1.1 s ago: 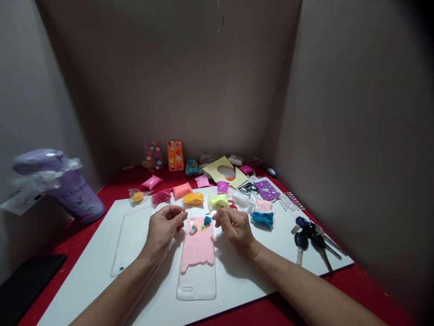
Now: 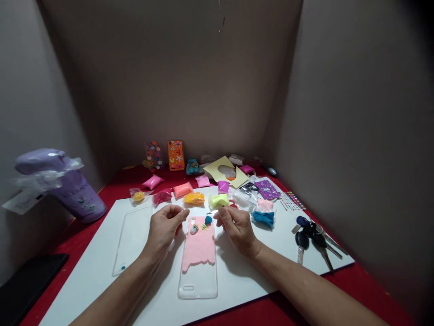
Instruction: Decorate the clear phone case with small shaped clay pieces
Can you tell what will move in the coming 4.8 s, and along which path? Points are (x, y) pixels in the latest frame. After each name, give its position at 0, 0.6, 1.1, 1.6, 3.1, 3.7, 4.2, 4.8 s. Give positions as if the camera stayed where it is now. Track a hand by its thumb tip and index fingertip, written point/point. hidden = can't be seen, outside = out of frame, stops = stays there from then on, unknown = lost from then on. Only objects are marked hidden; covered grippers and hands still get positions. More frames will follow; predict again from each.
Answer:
left hand: (190, 209)/(184, 215) (188, 209)/(183, 216) (178, 205)/(175, 209) (183, 211)/(183, 215) (179, 213)/(179, 218) stops
right hand: (221, 210)/(215, 221) (221, 210)/(216, 221) (221, 211)/(217, 223) (220, 210)/(216, 222) (220, 210)/(215, 222) (220, 210)/(215, 222) (247, 193)/(232, 201) (246, 189)/(235, 197)

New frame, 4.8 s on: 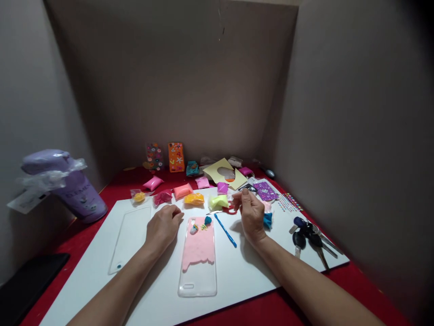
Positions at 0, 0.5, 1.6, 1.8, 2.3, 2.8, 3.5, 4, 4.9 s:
red clay packet: (163, 198) (163, 198) (166, 193) (167, 192) (213, 213) (210, 211) (207, 215) (207, 218) (210, 212)
left hand: (180, 214)/(180, 219) (169, 207)/(172, 205) unknown
right hand: (245, 190)/(234, 197) (239, 193)/(229, 201) (231, 200)/(224, 211) (230, 201)/(224, 211) (213, 220)/(213, 203) (216, 215)/(214, 203) (215, 221)/(212, 207) (215, 223)/(211, 211) (213, 219)/(214, 207)

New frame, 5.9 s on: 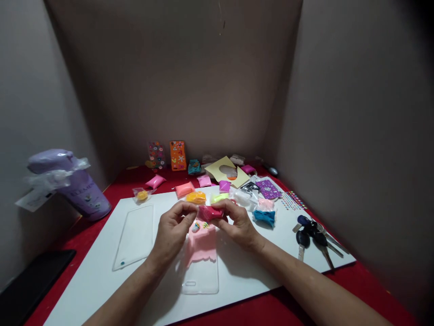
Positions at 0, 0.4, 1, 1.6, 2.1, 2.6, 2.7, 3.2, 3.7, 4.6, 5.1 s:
left hand: (200, 211)/(200, 212) (199, 212)/(197, 214) (200, 214)/(200, 216) (200, 212)/(198, 216) (202, 211)/(200, 215) (204, 215)/(200, 219) (204, 215)/(201, 219) (203, 217)/(200, 222) (204, 214)/(199, 217) (202, 218)/(204, 218) (205, 217)/(203, 213)
right hand: (213, 220)/(212, 210) (212, 221)/(211, 212) (213, 222)/(210, 213) (212, 223)/(211, 213) (214, 222)/(211, 212) (213, 223)/(211, 214) (214, 223)/(211, 215) (215, 226)/(209, 221) (213, 221)/(214, 210) (216, 221)/(216, 209) (216, 219)/(217, 208)

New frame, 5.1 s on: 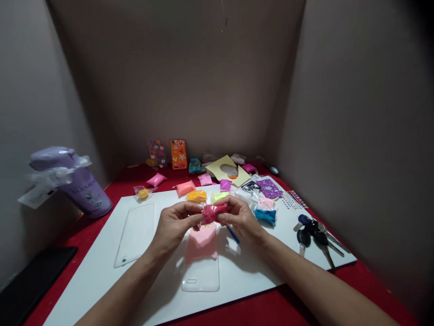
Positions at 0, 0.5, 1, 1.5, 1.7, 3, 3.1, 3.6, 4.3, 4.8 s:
left hand: (207, 215)/(204, 211) (203, 214)/(203, 220) (200, 215)/(208, 213) (203, 215)/(204, 220) (205, 219)/(210, 214) (204, 215)/(207, 218) (203, 214)/(207, 215) (206, 214)/(205, 221) (203, 217)/(207, 216) (202, 213)/(202, 217)

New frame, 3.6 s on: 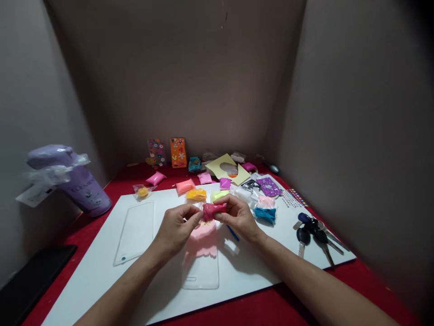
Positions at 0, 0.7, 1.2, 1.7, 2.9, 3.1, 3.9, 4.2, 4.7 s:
left hand: (205, 212)/(205, 220) (202, 215)/(206, 214) (201, 211)/(202, 215) (202, 209)/(202, 219) (201, 214)/(202, 225) (201, 213)/(203, 224) (205, 217)/(205, 225) (203, 212)/(201, 222) (196, 201)/(194, 213)

